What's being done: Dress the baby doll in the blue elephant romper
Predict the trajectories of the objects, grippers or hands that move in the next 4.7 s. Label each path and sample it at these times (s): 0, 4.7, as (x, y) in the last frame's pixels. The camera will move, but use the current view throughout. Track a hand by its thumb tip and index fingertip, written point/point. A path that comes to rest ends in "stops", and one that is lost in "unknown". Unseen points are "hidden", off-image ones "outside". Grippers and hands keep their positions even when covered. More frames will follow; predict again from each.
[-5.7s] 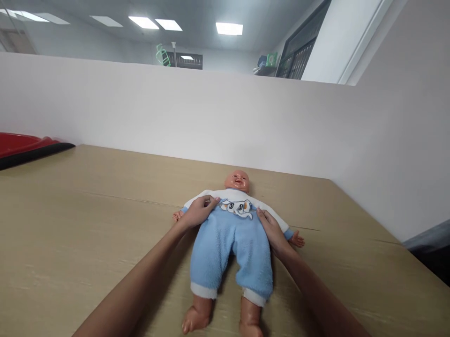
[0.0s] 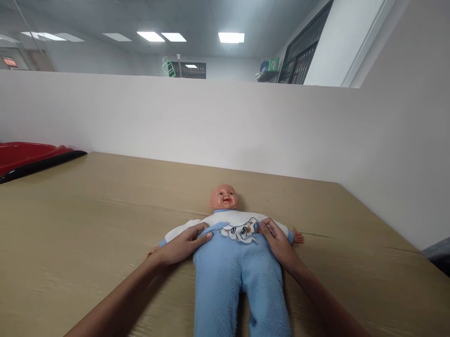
baby doll in white shirt: (229, 234) (224, 242)
blue elephant romper: (239, 272) (234, 285)
left hand: (214, 235)/(215, 236) (198, 252)/(188, 265)
right hand: (259, 223)/(258, 230) (264, 238)/(257, 234)

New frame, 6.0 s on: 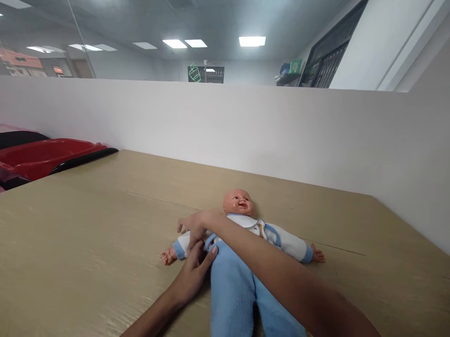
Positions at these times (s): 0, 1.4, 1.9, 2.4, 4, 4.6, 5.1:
baby doll in white shirt: (237, 236) (248, 244) (247, 242) (248, 246) (249, 241) stops
blue elephant romper: (243, 279) (243, 279) (244, 275) (248, 281) (248, 273) (251, 275) (253, 273)
left hand: (217, 247)/(216, 242) (220, 211)/(218, 214) unknown
right hand: (191, 253)/(179, 240) (227, 210)/(222, 211) (233, 215)/(230, 211) (235, 218)/(238, 222) (232, 209)/(232, 211) (232, 212)/(229, 213) (294, 235)/(292, 228)

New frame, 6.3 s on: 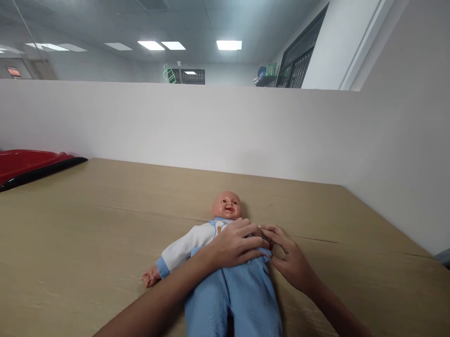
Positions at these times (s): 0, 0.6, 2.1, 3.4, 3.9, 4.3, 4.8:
baby doll in white shirt: (228, 247) (230, 249) (230, 252) (230, 248) (232, 250) (237, 253) (233, 253)
left hand: (267, 258)/(266, 250) (261, 241)/(259, 238) (266, 239)/(265, 238) (253, 220)/(251, 225) (258, 226)/(259, 225) (257, 225)/(259, 227) (249, 226)/(251, 227)
right hand: (264, 252)/(254, 237) (263, 251)/(273, 243) (269, 245)/(269, 251) unknown

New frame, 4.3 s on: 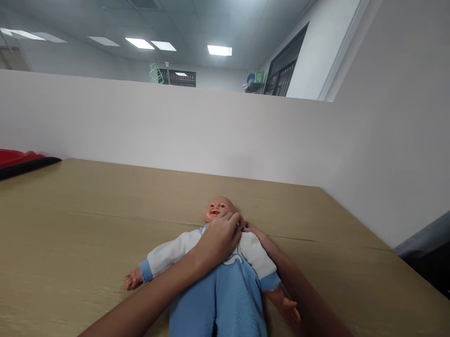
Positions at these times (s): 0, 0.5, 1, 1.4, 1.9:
blue elephant romper: (218, 290) (217, 291) (217, 295) (218, 298) (224, 302)
left hand: (239, 227)/(241, 229) (232, 228)/(234, 229) (231, 232)/(234, 231) (265, 269)/(257, 259) (211, 242)/(212, 244)

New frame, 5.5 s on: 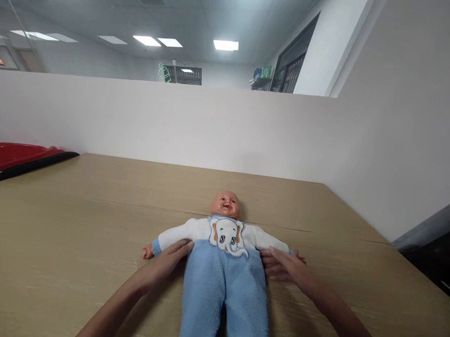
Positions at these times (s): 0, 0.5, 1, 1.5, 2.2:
baby doll in white shirt: (226, 245) (225, 245) (222, 248) (217, 239) (194, 225)
blue elephant romper: (225, 278) (225, 278) (221, 290) (205, 292) (175, 274)
left hand: (197, 243)/(200, 250) (192, 232)/(189, 226) (245, 266)/(247, 226) (218, 204)/(214, 202) (169, 189)/(174, 192)

